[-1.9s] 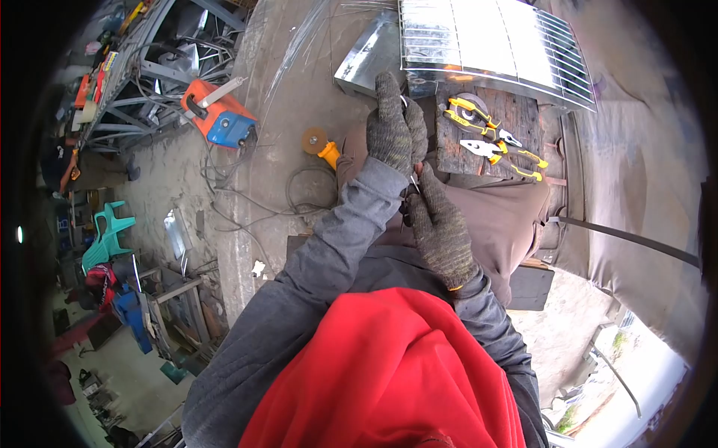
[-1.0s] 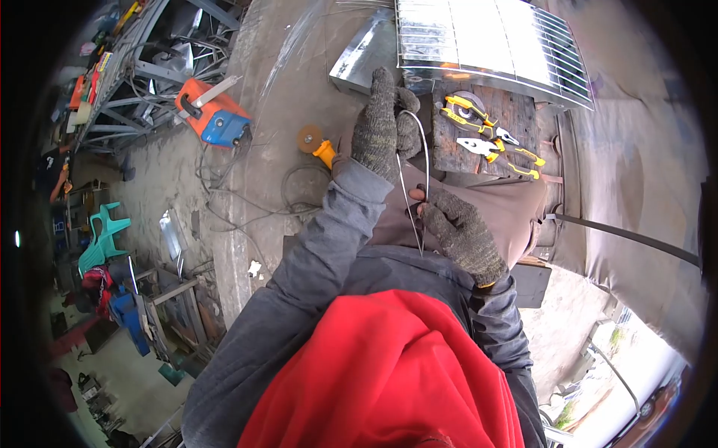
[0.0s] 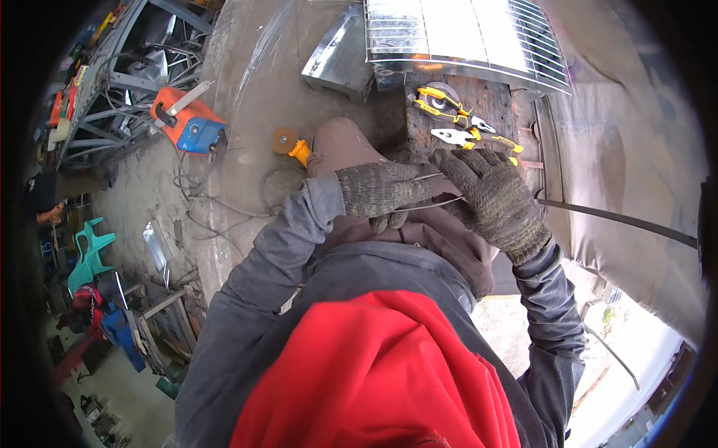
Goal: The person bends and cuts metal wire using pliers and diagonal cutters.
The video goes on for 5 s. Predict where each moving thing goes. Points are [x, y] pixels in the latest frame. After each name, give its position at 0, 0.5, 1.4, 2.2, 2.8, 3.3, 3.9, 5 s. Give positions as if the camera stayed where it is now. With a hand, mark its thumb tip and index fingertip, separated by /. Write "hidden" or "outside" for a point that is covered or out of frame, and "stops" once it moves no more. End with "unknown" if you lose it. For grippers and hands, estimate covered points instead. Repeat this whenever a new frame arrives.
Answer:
bent silver wire loop: [426, 193] [404, 150] [433, 159] [446, 183] [405, 175] [396, 166] [376, 130] [383, 143]
yellow-handled combination pliers: [472, 140] [472, 140] [472, 140] [472, 140] [472, 140] [472, 140] [470, 140] [513, 156]
left hand: [428, 199]/[446, 188] [341, 105]/[315, 70] [447, 183]/[456, 166] [452, 185]/[458, 166] [403, 135]/[411, 131] [391, 120]/[398, 116] [371, 126]/[400, 129] [393, 159]/[402, 154]
right hand: [454, 200]/[442, 156] [445, 190]/[452, 171] [446, 190]/[404, 214] [442, 200]/[422, 228] [461, 190]/[416, 198] [409, 235]/[430, 182] [480, 163]/[486, 141] [495, 178]/[497, 175]

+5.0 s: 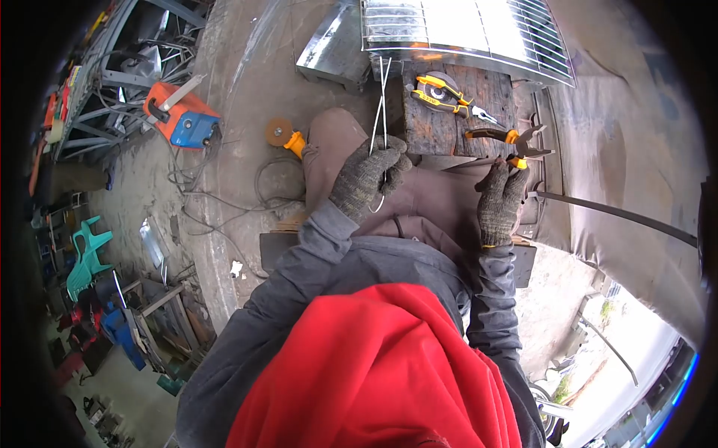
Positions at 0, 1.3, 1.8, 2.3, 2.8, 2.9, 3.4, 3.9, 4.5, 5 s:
bent silver wire loop: [380, 134] [400, 137] [402, 140] [425, 182] [380, 143] [380, 139] [390, 151] [351, 122] [333, 111] [376, 139]
yellow-handled combination pliers: [515, 148] [506, 155] [486, 151] [496, 179] [505, 153] [507, 152] [505, 157] [481, 210] [438, 213] [422, 225]
left hand: [391, 151]/[400, 146] [412, 161]/[419, 157] [423, 165]/[423, 153] [436, 198]/[444, 204] [373, 123]/[408, 132] [371, 119]/[406, 129] [382, 132]/[414, 133] [327, 96]/[371, 84] [308, 79]/[344, 61] [378, 89]/[394, 85]
right hand: [495, 170]/[498, 168] [485, 176]/[491, 172] [485, 179]/[468, 186] [496, 183]/[471, 170] [497, 160]/[505, 149] [492, 159]/[500, 151] [479, 155]/[488, 136] [485, 220]/[458, 202] [431, 232]/[439, 196] [421, 258]/[417, 230]

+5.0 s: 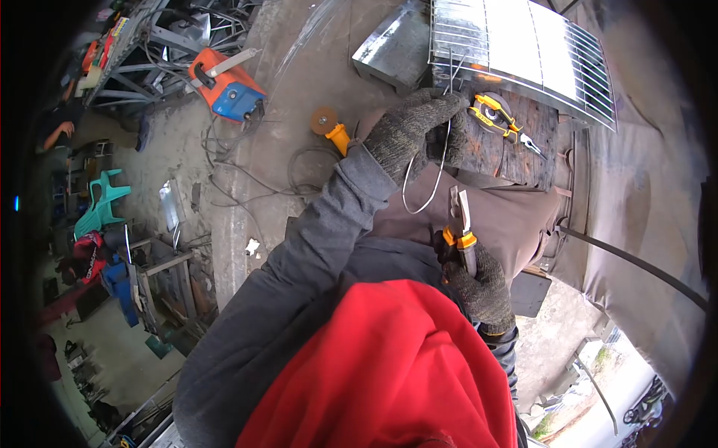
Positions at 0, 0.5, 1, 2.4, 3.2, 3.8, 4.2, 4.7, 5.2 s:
bent silver wire loop: [436, 146] [449, 170] [473, 173] [457, 152] [463, 150] [450, 148] [467, 150] [474, 160] [478, 161]
yellow-handled combination pliers: [461, 237] [450, 245] [468, 237] [465, 221] [470, 223] [464, 226] [470, 225] [474, 233] [469, 225]
left hand: [448, 99]/[461, 98] [476, 125]/[492, 136] [453, 158]/[461, 130] [448, 166]/[466, 149] [456, 185]/[459, 148] [439, 184]/[442, 151] [451, 188]/[458, 146] [454, 172]/[475, 152] [457, 167]/[474, 152]
right hand: [452, 269]/[453, 242] [444, 279]/[441, 253] [451, 267]/[450, 246] [450, 261]/[438, 238] [461, 263]/[435, 229] [454, 277]/[425, 231] [460, 264]/[432, 227] [460, 264]/[435, 242] [457, 255]/[432, 233]

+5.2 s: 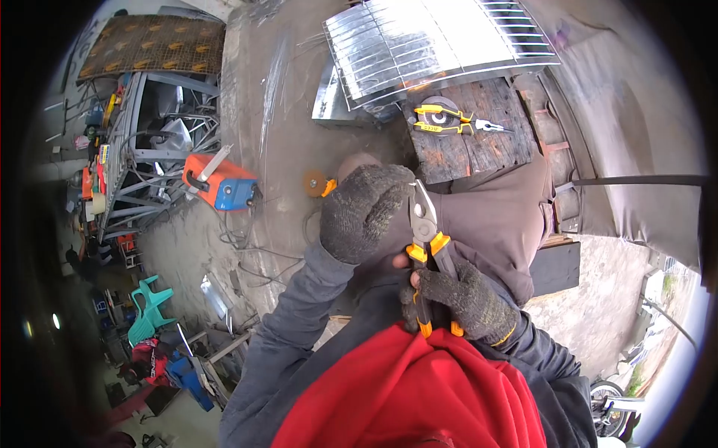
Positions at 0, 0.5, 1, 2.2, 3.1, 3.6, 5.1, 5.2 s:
bent silver wire loop: [412, 185] [410, 166] [406, 177] [379, 197] [377, 188] [402, 173] [416, 195] [416, 191]
yellow-handled combination pliers: [427, 246] [437, 230] [436, 232] [469, 212] [455, 206] [456, 204] [463, 207] [461, 208]
left hand: [395, 200]/[404, 179] [378, 179]/[405, 176] [405, 213]/[433, 185] [337, 166]/[403, 160] [346, 169]/[389, 184] [389, 189]/[407, 182] [414, 212]/[413, 171] [407, 214]/[413, 183]
right hand: [420, 279]/[398, 265] [453, 270]/[401, 255] [440, 275]/[402, 256] [459, 244]/[465, 214] [457, 246]/[463, 226] [465, 242]/[473, 213] [469, 233]/[490, 200] [464, 233]/[480, 196]

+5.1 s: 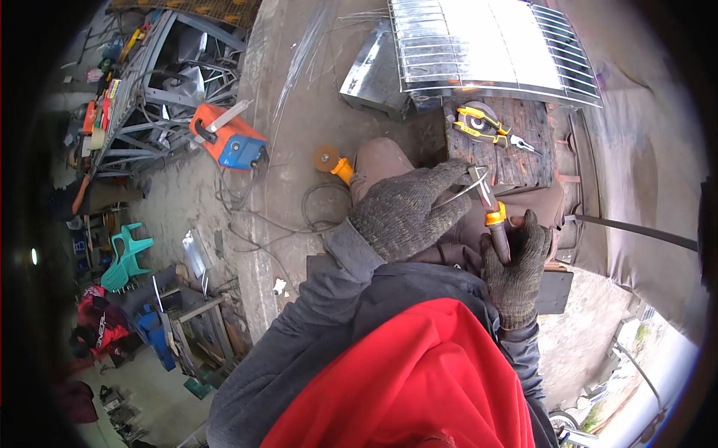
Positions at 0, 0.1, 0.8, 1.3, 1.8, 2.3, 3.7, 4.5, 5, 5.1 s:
bent silver wire loop: [460, 193] [455, 189] [452, 185] [450, 178] [452, 177] [457, 176] [442, 172] [432, 196] [416, 188] [412, 188]
yellow-handled combination pliers: [495, 215] [491, 215] [474, 214] [476, 209] [484, 207] [485, 205] [483, 212] [479, 221] [487, 212] [487, 209]
left hand: [455, 209]/[463, 168] [442, 209]/[453, 180] [443, 189]/[446, 184] [444, 182]/[444, 179] [443, 183]/[444, 179] [447, 180]/[449, 175] [451, 177]/[456, 187] [423, 148]/[464, 177] [403, 136]/[440, 165] [395, 136]/[433, 165]
right hand: [494, 241]/[521, 214] [489, 240]/[511, 208] [472, 244]/[483, 219] [477, 236]/[490, 215] [482, 239]/[499, 208] [482, 236]/[498, 208] [480, 243]/[493, 217] [477, 250]/[486, 228] [481, 243]/[493, 220] [480, 241]/[493, 216]

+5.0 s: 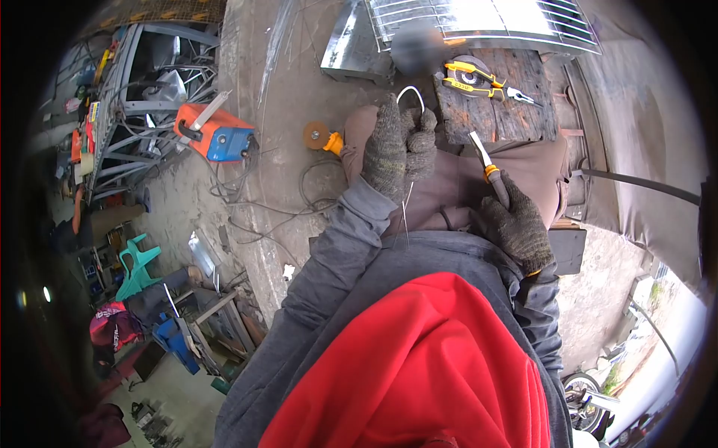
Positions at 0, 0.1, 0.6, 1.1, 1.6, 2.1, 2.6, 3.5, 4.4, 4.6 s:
bent silver wire loop: [408, 151] [404, 152] [404, 152] [385, 150] [391, 151] [399, 138] [405, 162] [500, 190] [570, 172] [553, 148]
yellow-handled combination pliers: [490, 170] [490, 167] [492, 124] [482, 113] stops
left hand: [386, 96]/[431, 123] [378, 98]/[424, 123] [359, 91]/[413, 90] [317, 96]/[381, 87] [322, 88]/[379, 97] [335, 87]/[396, 103] [313, 93]/[350, 117] [461, 132]/[505, 152] [514, 185]/[519, 172] [516, 187]/[521, 172]
right hand: [487, 204]/[497, 178] [486, 203]/[497, 174] [501, 150]/[501, 121] [490, 131]/[500, 100] [428, 185]/[411, 181] [421, 191]/[412, 191] [442, 206]/[437, 189] [533, 228]/[524, 208] [579, 209]/[583, 181] [536, 196]/[533, 174]

